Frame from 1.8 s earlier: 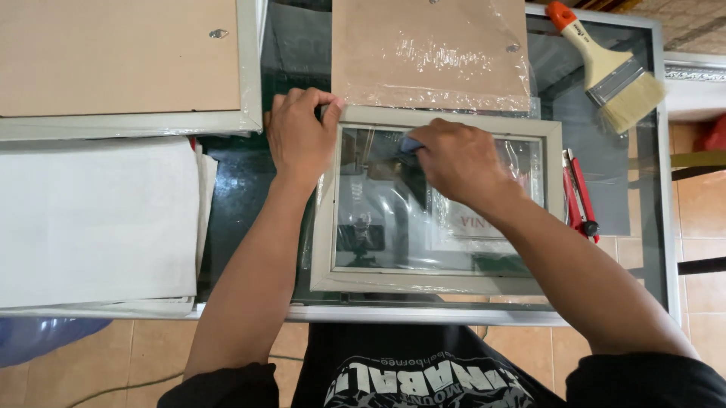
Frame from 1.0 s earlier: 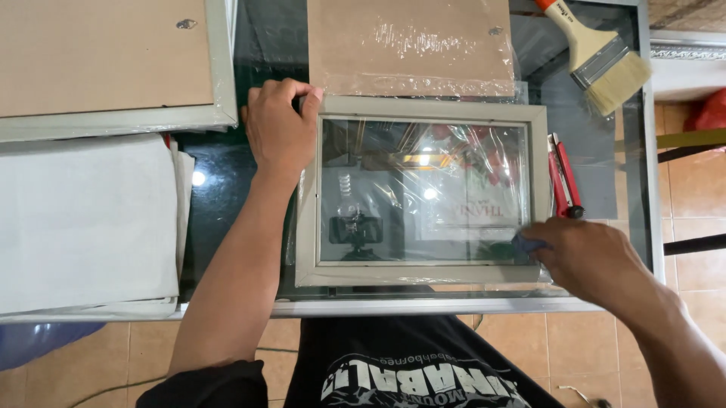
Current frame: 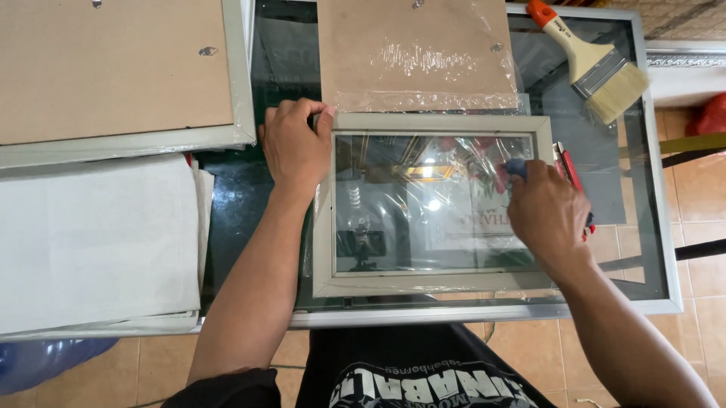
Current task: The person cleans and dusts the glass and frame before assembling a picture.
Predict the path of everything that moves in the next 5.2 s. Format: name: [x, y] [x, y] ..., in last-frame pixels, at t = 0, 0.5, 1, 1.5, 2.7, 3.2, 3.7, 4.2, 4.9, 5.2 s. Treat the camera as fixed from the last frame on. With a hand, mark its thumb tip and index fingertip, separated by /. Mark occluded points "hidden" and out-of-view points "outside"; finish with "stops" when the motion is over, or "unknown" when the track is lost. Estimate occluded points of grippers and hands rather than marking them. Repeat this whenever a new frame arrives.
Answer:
small blue cloth: [514, 169] [445, 220] [348, 203] [473, 146] [407, 168] [395, 179] [384, 154] [440, 181] [525, 222] hidden
left hand: [332, 111]/[324, 114] [332, 109]/[324, 113] [331, 107]/[323, 112] [329, 108]/[322, 112] [424, 169]/[400, 178] [396, 178]/[376, 178] [362, 135]/[351, 128] [479, 138]/[474, 133] [512, 218]/[512, 213] [388, 162]/[390, 145]
right hand: [519, 179]/[527, 175] [446, 231]/[454, 222] [363, 213]/[373, 201] [474, 152]/[489, 146] [409, 198]/[418, 183] [429, 194]/[413, 181] [550, 137]/[563, 124] [546, 130]/[556, 119] [540, 133]/[554, 121] [541, 133]/[552, 122]

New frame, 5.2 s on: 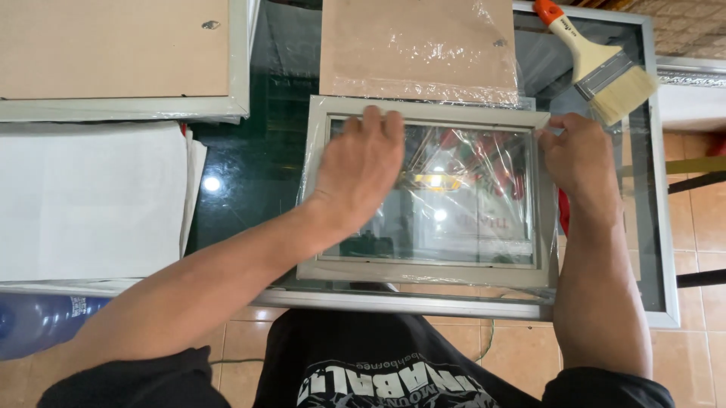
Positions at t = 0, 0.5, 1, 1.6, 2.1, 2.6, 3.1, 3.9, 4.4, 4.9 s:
small blue cloth: hidden hidden hidden hidden [508, 229] [465, 190] [441, 194] [385, 237] [369, 132] hidden
left hand: [380, 148]/[382, 131] [456, 209]/[459, 191] [404, 161]/[402, 156] [502, 164]/[500, 155] [492, 229]/[479, 228] [443, 184]/[447, 185] [427, 192]/[429, 192] [360, 236]/[369, 234] [359, 143]/[356, 130] [509, 145]/[503, 141]

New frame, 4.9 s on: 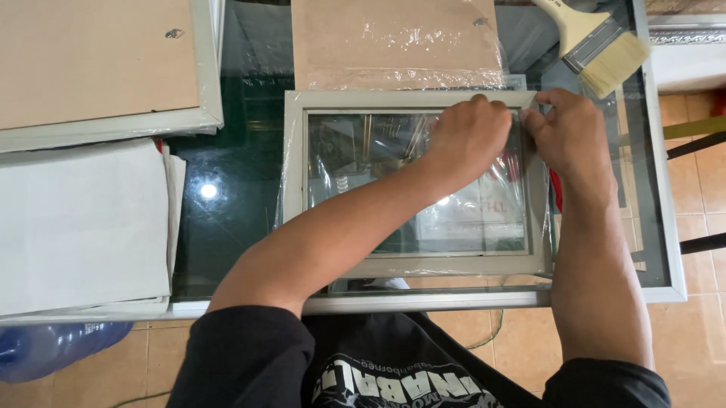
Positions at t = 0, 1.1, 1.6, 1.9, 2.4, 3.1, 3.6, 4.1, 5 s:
small blue cloth: hidden [366, 235] [470, 234] [324, 214] [370, 205] [430, 193] [417, 182] [438, 166] hidden
left hand: [493, 127]/[487, 123] [356, 227]/[363, 229] [465, 222]/[452, 223] [310, 204]/[325, 206] [515, 182]/[501, 185] [412, 184]/[406, 186] [403, 170]/[400, 172] [425, 157]/[422, 155] [493, 143]/[490, 136]

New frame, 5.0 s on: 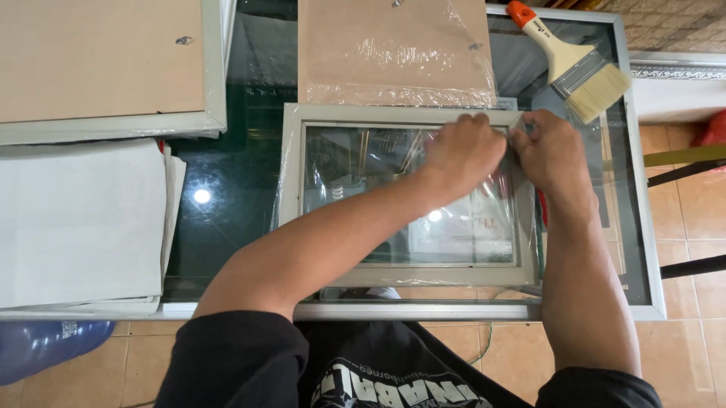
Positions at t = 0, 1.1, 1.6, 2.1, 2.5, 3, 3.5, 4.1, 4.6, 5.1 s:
small blue cloth: hidden hidden [421, 174] [393, 181] [390, 244] [355, 221] [336, 220] [478, 135] [368, 144] [372, 150]
left hand: [483, 152]/[480, 146] [423, 164]/[427, 153] [401, 179]/[404, 174] [375, 178]/[378, 174] [369, 242]/[373, 239] [331, 223]/[340, 213] [328, 226]/[334, 186] [313, 102]/[305, 102] stops
right hand: [512, 131]/[527, 116] [515, 133]/[529, 118] [515, 132]/[528, 119] [516, 132]/[529, 119] [518, 131]/[532, 118] [520, 131]/[532, 119] [345, 247]/[339, 206] [486, 155]/[498, 145] [385, 159]/[381, 141] [382, 168]/[378, 143]

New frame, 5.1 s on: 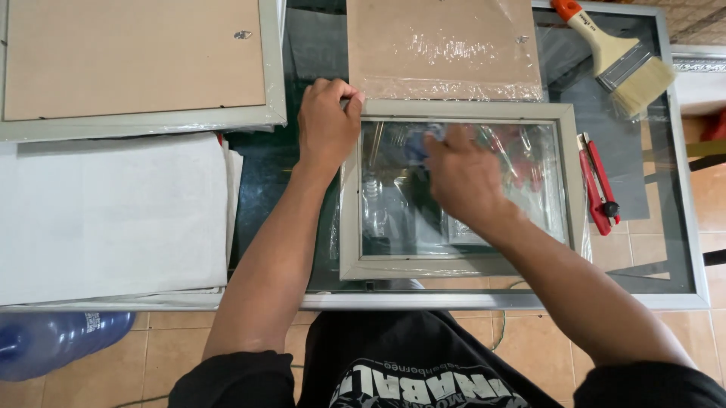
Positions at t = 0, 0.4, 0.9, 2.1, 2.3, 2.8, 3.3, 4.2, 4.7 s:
small blue cloth: [422, 145] [476, 137] [387, 138] [492, 168] [530, 165] [372, 176] [509, 227] [375, 181] [534, 151]
right hand: [432, 163]/[428, 138] [489, 153]/[485, 130] [412, 148]/[390, 129] [503, 186]/[500, 169] [540, 182]/[546, 161] [395, 181]/[372, 169] [533, 238]/[511, 216] [390, 196]/[396, 173] [536, 165]/[542, 151]

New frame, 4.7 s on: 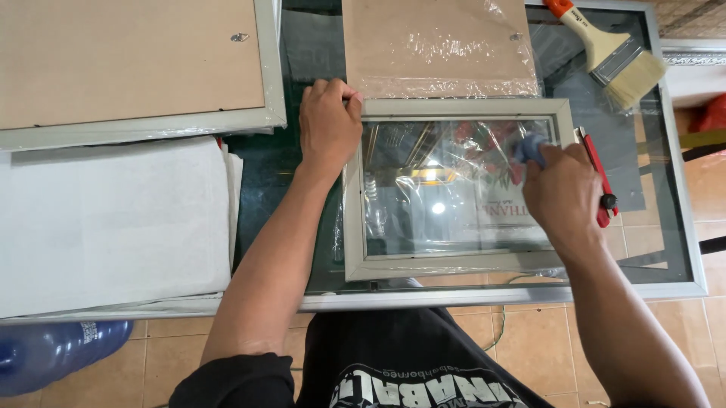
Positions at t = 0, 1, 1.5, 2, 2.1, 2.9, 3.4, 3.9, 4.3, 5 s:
small blue cloth: [529, 150] [372, 155] [532, 138] [504, 233] [426, 226] [377, 187] [523, 136] [373, 141] [383, 237] [527, 136]
right hand: [531, 163]/[536, 149] [387, 169]/[376, 145] [542, 148]/[542, 128] [517, 244]/[505, 221] [448, 232]/[428, 214] [395, 199]/[391, 178] [522, 154]/[531, 150] [386, 151]/[373, 132] [402, 248]/[383, 222] [536, 146]/[532, 127]

